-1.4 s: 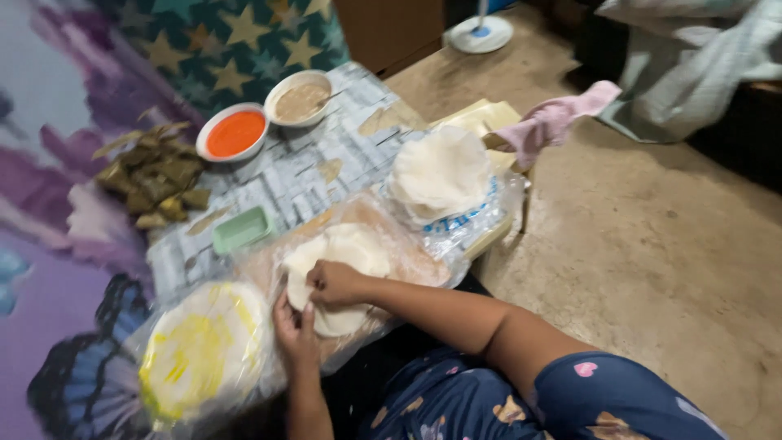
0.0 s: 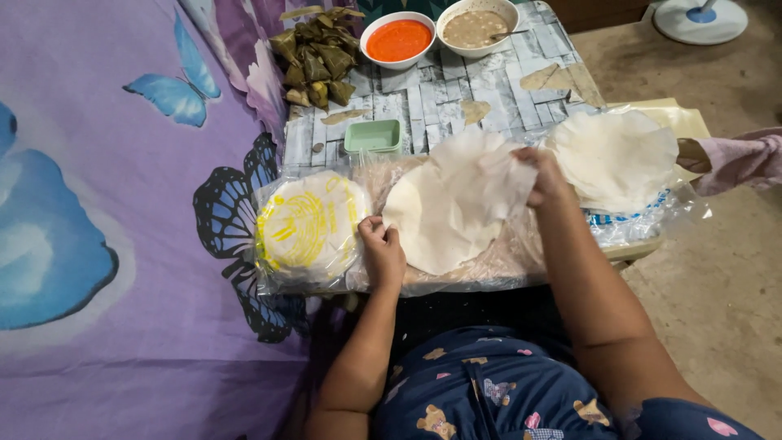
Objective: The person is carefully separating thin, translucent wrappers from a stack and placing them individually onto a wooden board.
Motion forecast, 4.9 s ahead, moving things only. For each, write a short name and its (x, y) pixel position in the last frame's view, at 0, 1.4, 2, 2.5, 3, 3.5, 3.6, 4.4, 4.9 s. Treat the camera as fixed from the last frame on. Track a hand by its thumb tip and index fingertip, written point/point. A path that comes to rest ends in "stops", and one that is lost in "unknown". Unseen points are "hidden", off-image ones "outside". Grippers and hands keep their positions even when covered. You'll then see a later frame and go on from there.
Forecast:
thin translucent round wrapper: (479, 181) (620, 161) (615, 157) stops
left hand: (392, 227)/(380, 221) (393, 228)/(384, 217) (394, 224)/(387, 204) (408, 227)/(394, 204) (412, 235)/(398, 206) (413, 234)/(402, 205) (415, 233)/(402, 206) (407, 234)/(385, 204) (420, 231)/(412, 231)
right hand: (514, 152)/(505, 156) (562, 157)/(577, 128) (449, 229)/(441, 206) (419, 241)/(423, 221) (421, 246)/(424, 221) (418, 241)/(423, 220) (421, 240)/(424, 222) (438, 233)/(433, 229) (434, 224)/(430, 212)

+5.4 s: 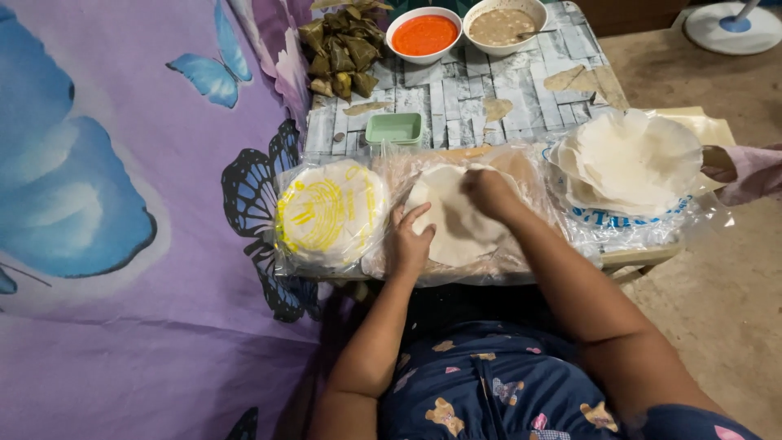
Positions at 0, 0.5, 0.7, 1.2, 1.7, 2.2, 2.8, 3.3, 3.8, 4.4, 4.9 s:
thin translucent round wrapper: (459, 211) (546, 130) (623, 109) (632, 149) (639, 161) (627, 165) stops
left hand: (436, 228)/(430, 207) (433, 227)/(424, 205) (431, 227)/(426, 207) (433, 224)/(425, 204) (429, 223)/(425, 203) (423, 217)/(410, 192) (416, 219)/(389, 191) (420, 222)/(392, 190) (424, 222)/(402, 188) stops
right hand: (466, 194)/(464, 191) (575, 110)/(586, 118) (670, 122)/(659, 111) (667, 145)/(706, 129) (579, 158)/(610, 131) (512, 180)/(524, 161) (436, 233)/(432, 206) (429, 230)/(436, 207) (431, 221)/(436, 208) (430, 219)/(437, 215) (430, 220)/(439, 216)

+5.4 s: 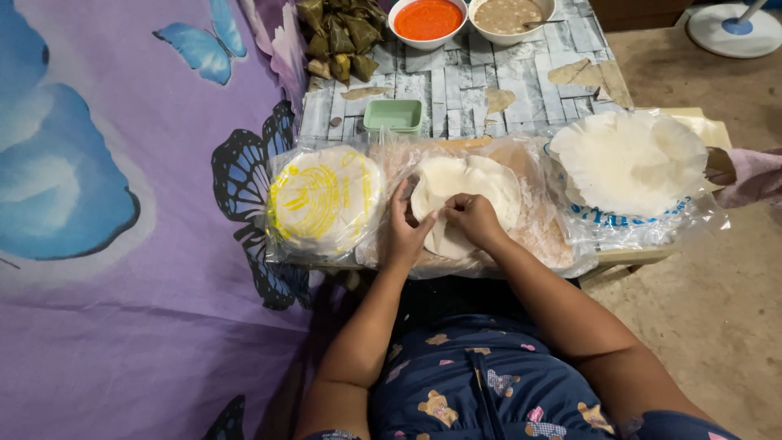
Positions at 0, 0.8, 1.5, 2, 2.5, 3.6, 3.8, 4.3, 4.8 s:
thin translucent round wrapper: (466, 202) (464, 199) (611, 97) (633, 156) (623, 163) (631, 162) stops
left hand: (434, 211)/(401, 179) (417, 213)/(421, 200) (414, 215)/(420, 198) (416, 216)/(422, 199) (413, 207)/(418, 193) (414, 210)/(388, 185) (413, 208)/(392, 184) (430, 210)/(410, 193) (423, 215)/(425, 196)
right hand: (445, 211)/(444, 212) (482, 159)/(475, 161) (662, 97)/(632, 75) (677, 166)/(717, 138) (571, 162)/(589, 134) (426, 216)/(434, 208) (431, 213)/(434, 212) (426, 219)/(435, 218) (455, 205)/(448, 202)

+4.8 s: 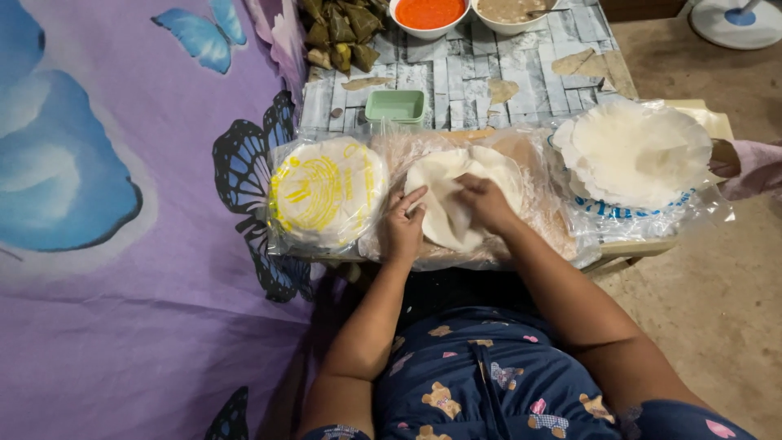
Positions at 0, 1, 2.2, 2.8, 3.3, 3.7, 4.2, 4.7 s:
left hand: (425, 208)/(426, 188) (423, 196)/(430, 196) (436, 200)/(432, 195) (434, 198)/(428, 193) (453, 216)/(428, 188) (436, 216)/(427, 188) stops
right hand: (457, 198)/(450, 194) (484, 172)/(478, 163) (440, 207)/(439, 194) (445, 223)/(441, 206) (442, 219)/(444, 215) (444, 209)/(443, 211) (448, 225)/(440, 215) (448, 230)/(446, 220)

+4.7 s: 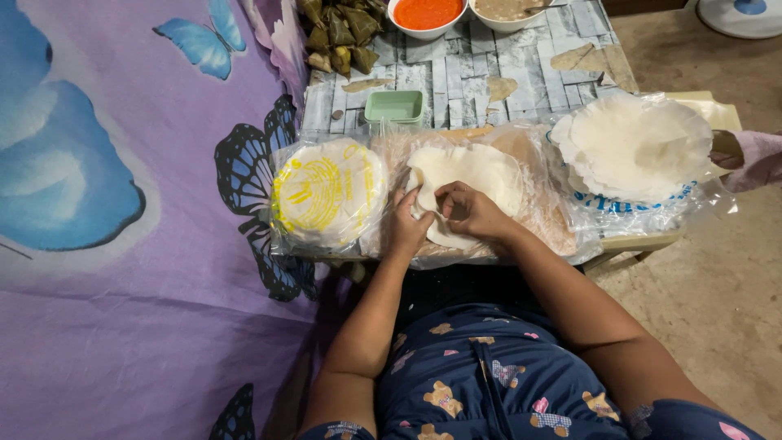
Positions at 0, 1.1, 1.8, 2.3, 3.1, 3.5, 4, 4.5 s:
thin translucent round wrapper: (464, 191) (464, 190) (465, 190) (463, 190) (463, 189) (459, 185) (469, 177) (564, 114)
left hand: (430, 214)/(424, 186) (446, 218)/(424, 186) (439, 225)/(426, 180) (430, 214)/(420, 182) (432, 198)/(424, 197) (416, 192)/(413, 199) stops
right hand: (447, 227)/(445, 218) (442, 222)/(445, 220) (442, 222)/(447, 216) (438, 210)/(439, 206) (453, 197)/(449, 182) (474, 181)/(466, 172) (513, 145)/(505, 142) (595, 94)/(598, 93)

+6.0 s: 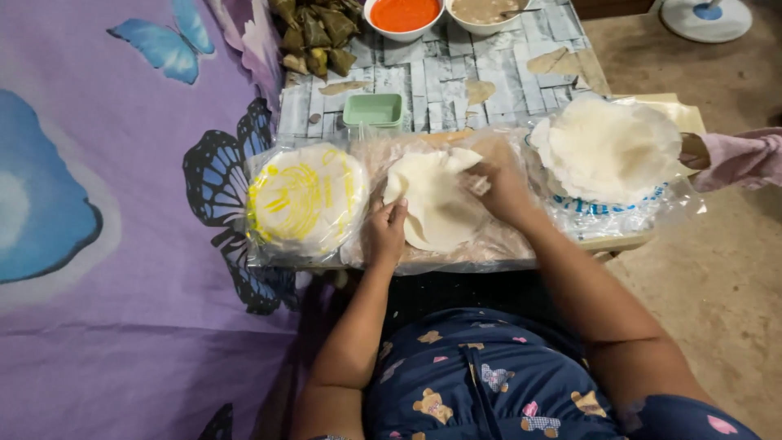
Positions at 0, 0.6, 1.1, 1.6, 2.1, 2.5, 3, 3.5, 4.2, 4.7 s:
thin translucent round wrapper: (437, 196) (444, 198) (444, 197) (445, 198) (445, 198) (443, 197) (433, 192) (447, 190) (446, 194) (569, 110)
left hand: (404, 201)/(403, 202) (420, 208)/(415, 201) (419, 205)/(413, 202) (419, 211)/(413, 206) (419, 210)/(413, 199) (414, 206)/(405, 202) (398, 201)/(397, 206) (404, 197)/(394, 205) (394, 198)/(389, 202) (393, 199)/(382, 204)
right hand: (462, 191)/(465, 171) (430, 207)/(426, 206) (423, 221)/(425, 218) (421, 193)/(422, 204) (427, 189)/(426, 202) (423, 198)/(424, 199) (461, 183)/(461, 181) (413, 198)/(419, 194) (496, 164)/(494, 159) (608, 88)/(608, 87)

